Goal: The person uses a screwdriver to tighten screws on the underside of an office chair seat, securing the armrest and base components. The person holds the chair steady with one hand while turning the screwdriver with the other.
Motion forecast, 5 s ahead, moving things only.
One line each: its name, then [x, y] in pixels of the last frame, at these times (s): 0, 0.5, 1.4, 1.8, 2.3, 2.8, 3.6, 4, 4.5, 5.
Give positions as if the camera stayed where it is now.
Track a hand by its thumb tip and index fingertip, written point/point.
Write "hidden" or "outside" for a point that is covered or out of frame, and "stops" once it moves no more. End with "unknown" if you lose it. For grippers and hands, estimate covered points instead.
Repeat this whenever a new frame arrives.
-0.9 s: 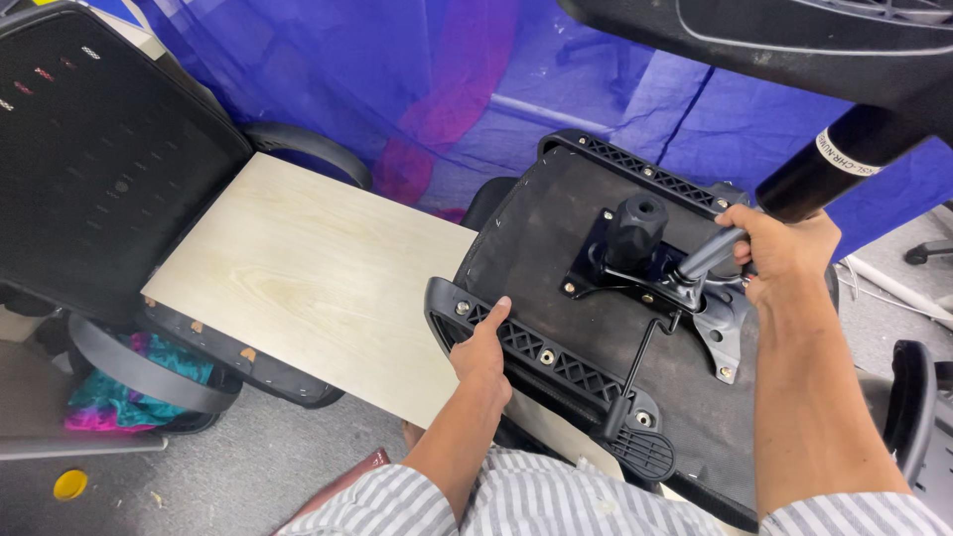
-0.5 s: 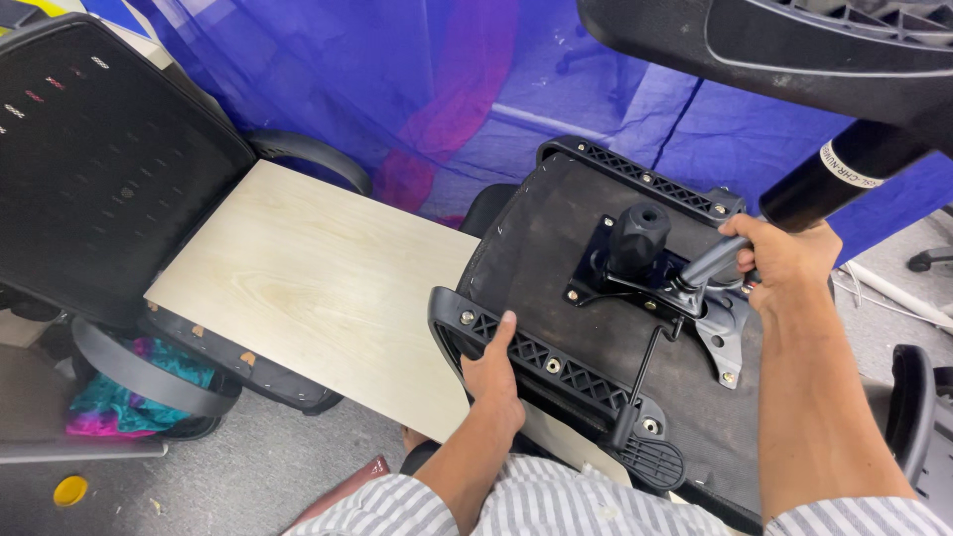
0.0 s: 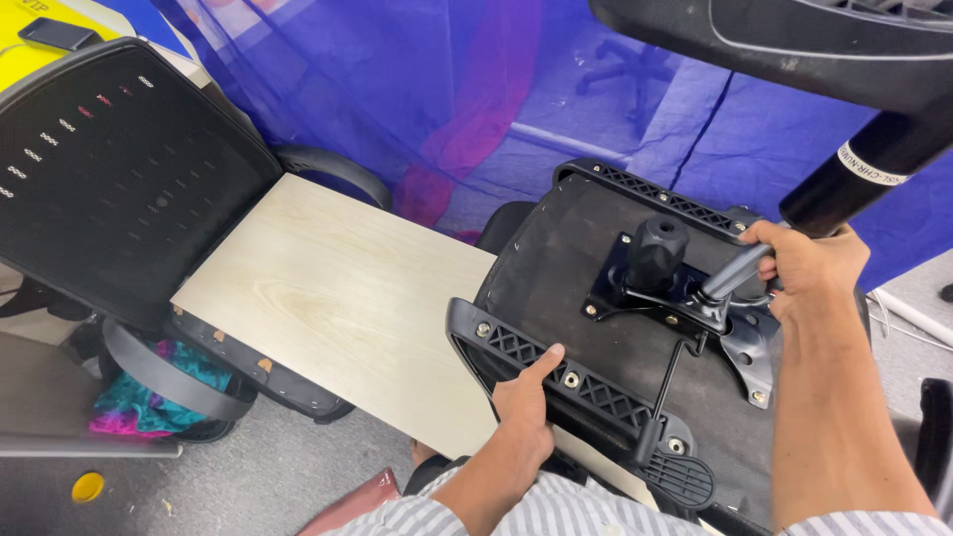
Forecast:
red and black screwdriver: [776, 283] [787, 292] [573, 277] [514, 259] [505, 268] [493, 274] [478, 278] [477, 281] [487, 280] [483, 273]
left hand: [556, 352]/[550, 358] [560, 351]/[554, 359] [557, 342]/[552, 349] [554, 343]/[548, 349] [557, 344]/[541, 345] stops
right hand: [746, 235]/[788, 227] [752, 247]/[786, 242] [590, 308]/[579, 305] [513, 258]/[522, 227] [516, 253]/[507, 228] [482, 243]/[471, 220] [489, 252]/[469, 241] [459, 273]/[461, 244] [500, 255]/[479, 229] [463, 256]/[469, 220]

